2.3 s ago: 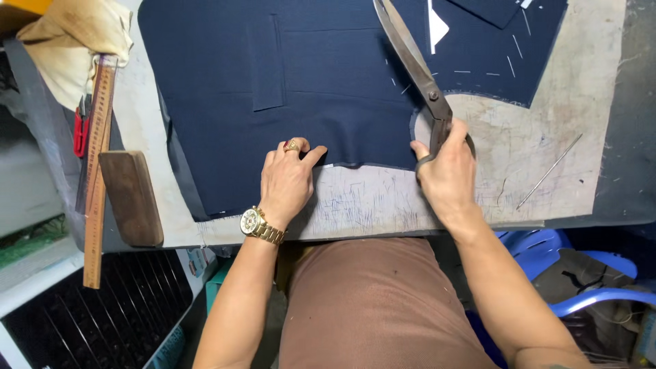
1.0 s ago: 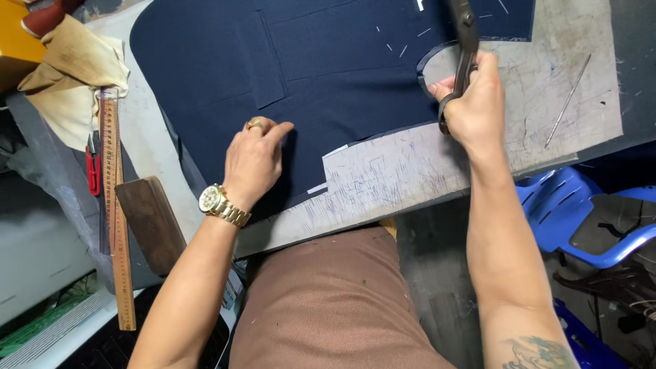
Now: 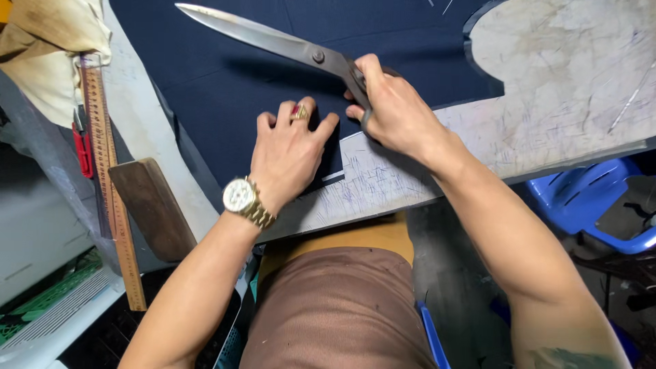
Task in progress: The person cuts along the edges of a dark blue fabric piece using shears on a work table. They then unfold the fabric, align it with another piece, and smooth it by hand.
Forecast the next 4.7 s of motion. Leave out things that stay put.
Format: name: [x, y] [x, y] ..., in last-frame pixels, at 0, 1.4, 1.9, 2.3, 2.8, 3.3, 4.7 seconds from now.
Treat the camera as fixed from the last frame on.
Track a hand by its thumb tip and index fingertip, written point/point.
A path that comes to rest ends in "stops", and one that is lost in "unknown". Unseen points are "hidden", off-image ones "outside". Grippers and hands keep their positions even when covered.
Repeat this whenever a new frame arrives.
large metal tailor's shears: [319, 56] [403, 208] [402, 210] [403, 212] [638, 83] outside outside
dark blue lined jacket panel: [308, 36] [308, 36] [308, 36] [308, 36] [308, 36] [345, 15] [300, 81]
left hand: [316, 137]/[332, 117] [317, 157]/[331, 140] [318, 156]/[334, 140] [317, 158]/[333, 140] [279, 118]/[280, 97] outside [132, 33]/[124, 13]
right hand: [351, 113]/[356, 78] [410, 258]/[405, 261] [401, 256]/[408, 266] [400, 258]/[406, 268] [563, 137]/[584, 149] outside [390, 264]/[390, 246]

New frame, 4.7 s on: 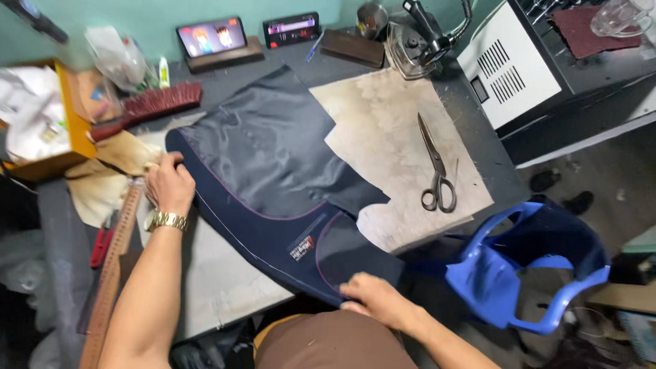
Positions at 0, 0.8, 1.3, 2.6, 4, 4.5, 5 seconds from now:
large metal tailor's shears: [437, 164] [437, 164] [437, 164] [421, 179] [391, 202] [386, 198] [383, 197]
dark blue lined jacket panel: [279, 184] [281, 181] [290, 185] [291, 206] stops
left hand: [183, 165]/[184, 155] [372, 198]/[369, 192] [311, 140]/[306, 131] [391, 191]/[375, 195] [377, 191]/[374, 195] stops
right hand: [343, 300]/[341, 288] [430, 199]/[432, 186] [373, 211]/[370, 206] [438, 208]/[435, 211] [411, 227]/[407, 231] [406, 219]/[401, 230] [400, 220]/[398, 225]

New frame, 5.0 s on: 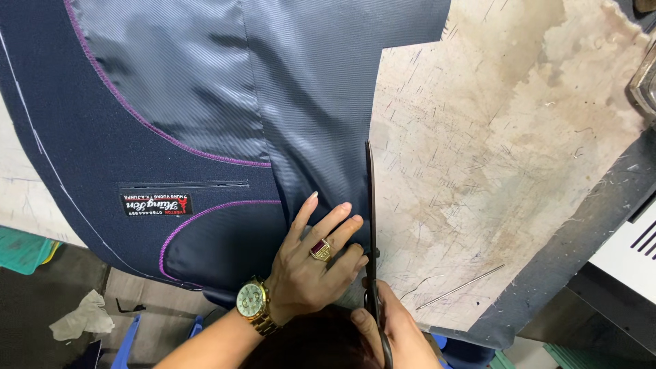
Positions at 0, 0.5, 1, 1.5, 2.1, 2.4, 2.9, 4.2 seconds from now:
large metal tailor's shears: [372, 253] [371, 253] [368, 242] [366, 242] [364, 228] [363, 227] [362, 226] [361, 213]
dark blue lined jacket panel: [210, 120] [210, 120] [210, 120] [210, 120] [210, 120] [210, 120] [210, 120] [211, 106]
left hand: [366, 255]/[357, 252] [363, 257]/[355, 253] [355, 261]/[352, 252] [353, 260]/[350, 252] [340, 263]/[346, 250] [336, 261]/[344, 249] [335, 260]/[343, 249] [317, 254]/[328, 243]
right hand: [355, 308]/[351, 282] [355, 311]/[339, 292] [347, 298]/[347, 284] [344, 301]/[339, 289] [340, 289]/[335, 268] [338, 288]/[335, 270] [337, 284]/[336, 280] [333, 274]/[324, 268]

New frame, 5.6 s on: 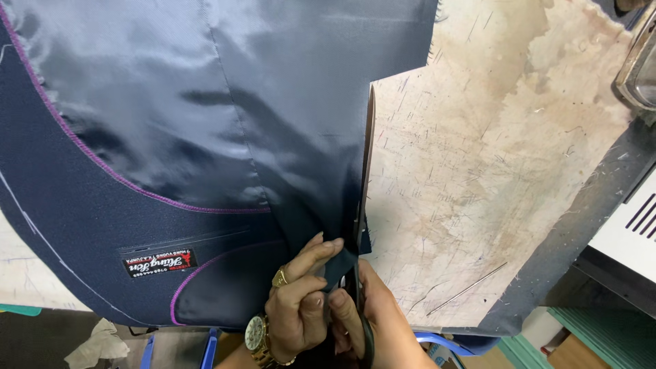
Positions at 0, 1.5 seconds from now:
large metal tailor's shears: [359, 221] [552, 217]
left hand: [312, 298]/[322, 281] [396, 358]/[398, 350]
right hand: [334, 290]/[321, 276] [520, 272]/[546, 255]

